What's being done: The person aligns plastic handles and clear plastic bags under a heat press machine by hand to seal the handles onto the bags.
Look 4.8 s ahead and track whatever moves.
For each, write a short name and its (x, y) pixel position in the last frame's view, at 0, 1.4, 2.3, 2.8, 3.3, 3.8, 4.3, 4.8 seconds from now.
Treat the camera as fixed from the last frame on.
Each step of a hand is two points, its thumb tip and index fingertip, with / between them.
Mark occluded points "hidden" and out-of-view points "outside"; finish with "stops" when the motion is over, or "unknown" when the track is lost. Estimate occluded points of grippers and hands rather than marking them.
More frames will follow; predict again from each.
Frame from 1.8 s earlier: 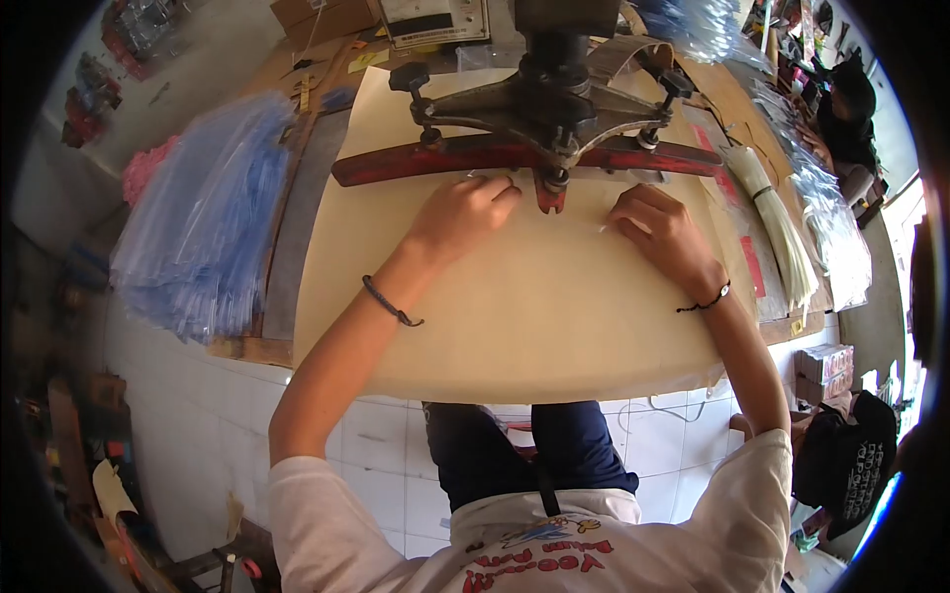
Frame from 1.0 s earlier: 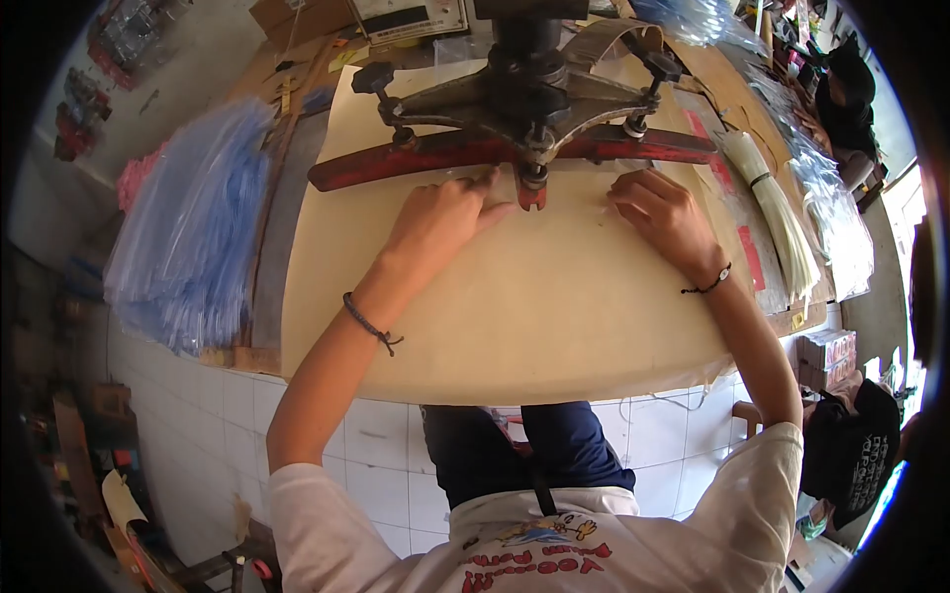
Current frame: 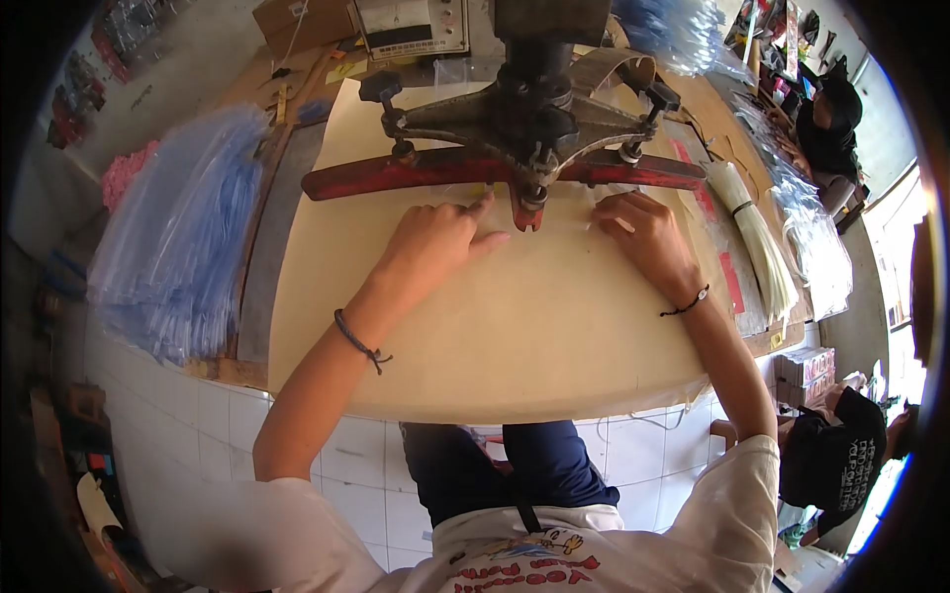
clear plastic handle strip: (546, 237) (554, 235) (559, 238) (547, 241) (551, 242) (562, 232) stops
left hand: (496, 240)/(485, 195) (476, 219)/(455, 189) (473, 221)/(459, 194) (474, 222)/(482, 194) (467, 214)/(480, 205) (481, 250)/(483, 231) stops
right hand: (606, 224)/(602, 215) (648, 229)/(646, 199) (645, 225)/(642, 200) (612, 231)/(597, 211) (598, 228)/(584, 209) (652, 237)/(651, 227) (647, 226)/(639, 210) (650, 224)/(641, 209)

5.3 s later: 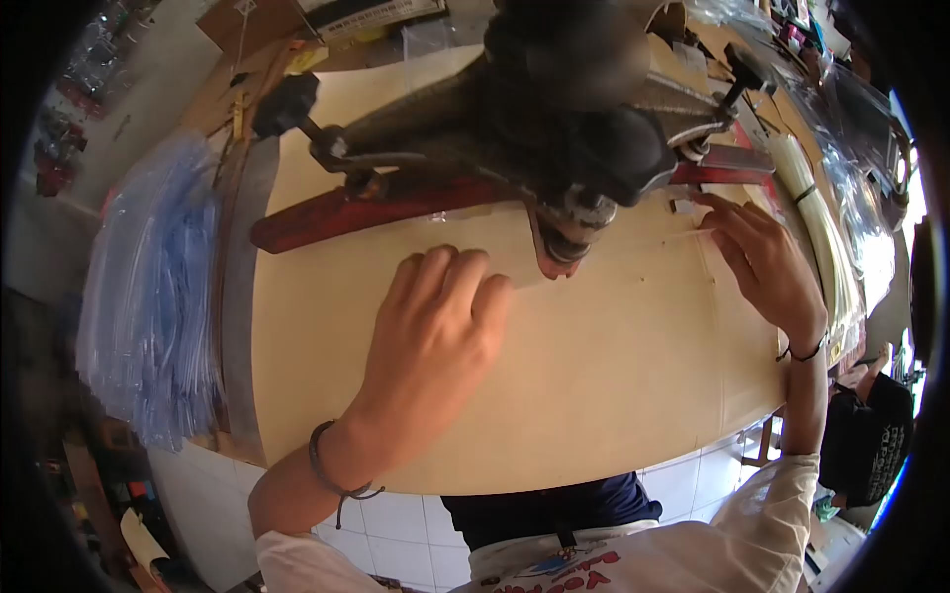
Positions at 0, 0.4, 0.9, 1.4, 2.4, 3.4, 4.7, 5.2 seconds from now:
clear plastic handle strip: (612, 258) (628, 253) (620, 278) (609, 288) (601, 297) (605, 295) (593, 285) (584, 273)
left hand: (482, 309)/(485, 295) (497, 317)/(514, 297) (493, 313)/(516, 299) (489, 274)/(500, 264) (476, 250)/(490, 233) (476, 248)/(492, 230) (478, 257)/(491, 208) (471, 269)/(490, 211)
right hand: (716, 238)/(713, 224) (724, 261)/(712, 238) (714, 253)/(708, 244) (699, 268)/(687, 258) (685, 268)/(675, 257) (684, 270)/(674, 255) (668, 239)/(663, 225) (667, 240)/(665, 226)

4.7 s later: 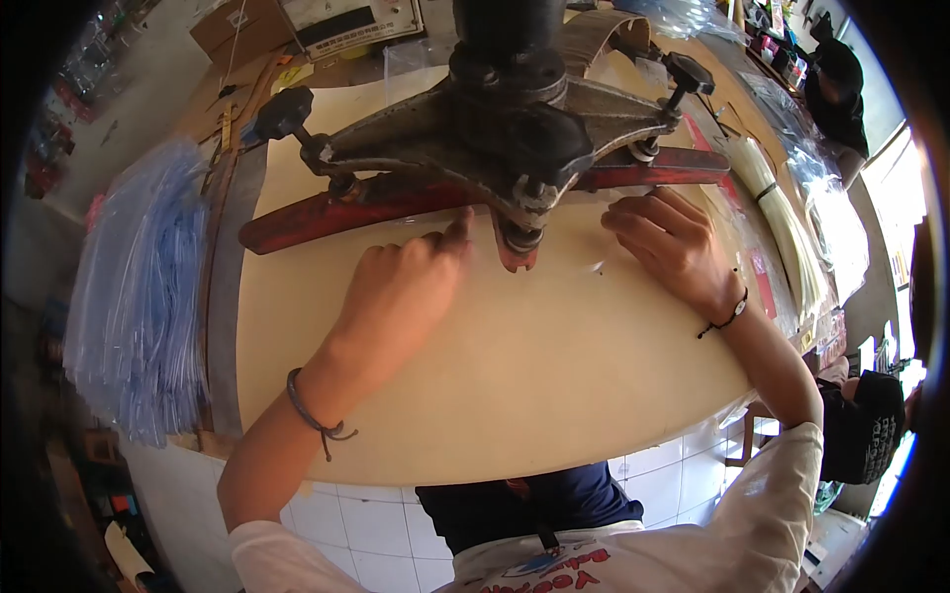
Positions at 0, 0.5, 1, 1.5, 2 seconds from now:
clear plastic handle strip: (552, 279) (544, 267) (546, 257) (545, 256) (544, 246)

